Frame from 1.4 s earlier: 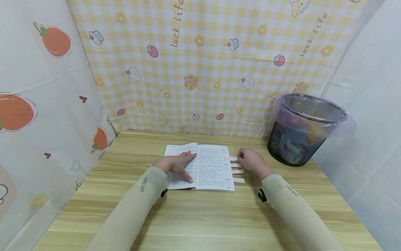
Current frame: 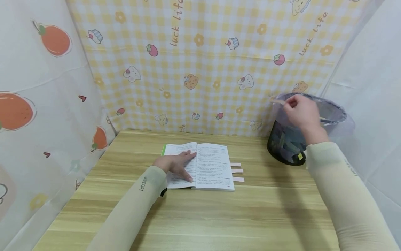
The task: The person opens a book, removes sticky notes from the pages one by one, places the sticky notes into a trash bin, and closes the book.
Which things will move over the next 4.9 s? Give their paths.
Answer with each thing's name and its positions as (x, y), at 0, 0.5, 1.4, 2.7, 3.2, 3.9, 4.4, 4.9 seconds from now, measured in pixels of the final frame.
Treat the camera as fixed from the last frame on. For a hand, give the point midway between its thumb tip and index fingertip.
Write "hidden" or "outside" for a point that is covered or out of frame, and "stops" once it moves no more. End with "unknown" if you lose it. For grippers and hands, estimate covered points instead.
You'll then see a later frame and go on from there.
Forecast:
pink sticky tab: (279, 102) (304, 103) hidden hidden hidden hidden hidden hidden
right hand: (286, 103) (316, 106) (267, 120) (223, 158) (216, 150) (193, 164) (188, 167) (189, 169)

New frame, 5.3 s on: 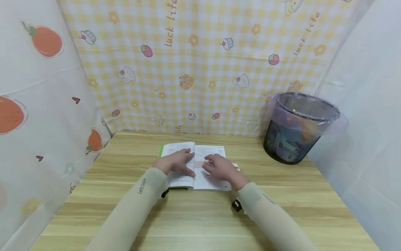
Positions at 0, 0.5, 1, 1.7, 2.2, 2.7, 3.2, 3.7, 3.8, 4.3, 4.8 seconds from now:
right hand: (201, 162) (223, 165) (220, 156) (208, 152) (191, 161) (183, 169) (183, 170) (212, 159) (219, 162) stops

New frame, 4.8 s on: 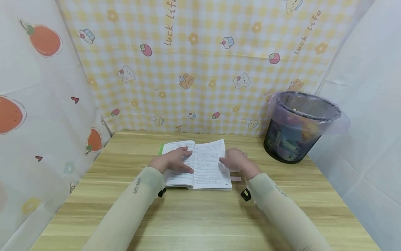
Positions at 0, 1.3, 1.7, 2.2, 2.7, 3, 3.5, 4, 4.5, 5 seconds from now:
left hand: (190, 161) (181, 155) (163, 153) (177, 151) (190, 162) (190, 163) unknown
right hand: (221, 159) (195, 158) (186, 168) (182, 172) (183, 173) (186, 172) (212, 160) (211, 164) (210, 166) (212, 168)

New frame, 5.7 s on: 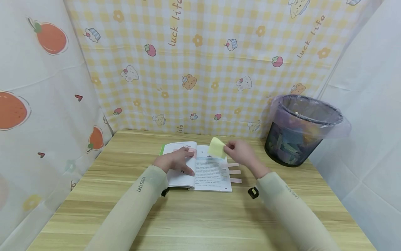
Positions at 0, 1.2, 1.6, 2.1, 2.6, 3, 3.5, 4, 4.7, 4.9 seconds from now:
yellow square sticky note: (217, 148) (298, 99) (311, 105) (300, 114) stops
pink sticky tab: (231, 165) (231, 165) (231, 165) (231, 165) (231, 165) (231, 165) (231, 165) (231, 165) (251, 141) (264, 126)
right hand: (224, 151) (310, 102) (324, 108) (311, 104) (268, 122) (247, 144) (233, 163) (235, 166) (255, 144) (269, 129)

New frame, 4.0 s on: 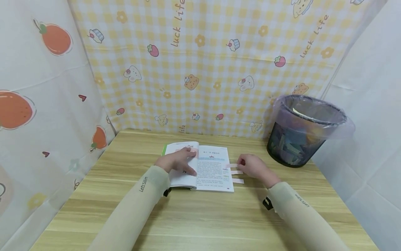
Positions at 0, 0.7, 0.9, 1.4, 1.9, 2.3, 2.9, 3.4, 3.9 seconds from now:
pink sticky tab: (233, 165) (253, 141) (266, 127) (313, 105) (307, 115) stops
right hand: (237, 167) (257, 144) (272, 129) (323, 108) (326, 111) (299, 112) (245, 145) (227, 168) (225, 171)

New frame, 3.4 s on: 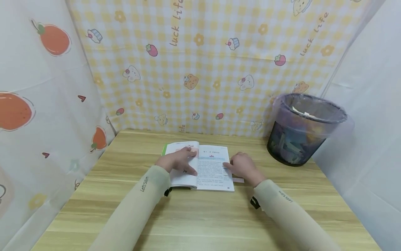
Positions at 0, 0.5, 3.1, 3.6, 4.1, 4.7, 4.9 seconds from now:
right hand: (227, 168) (225, 170) (193, 163) (186, 166) (188, 166) (198, 168) (200, 168)

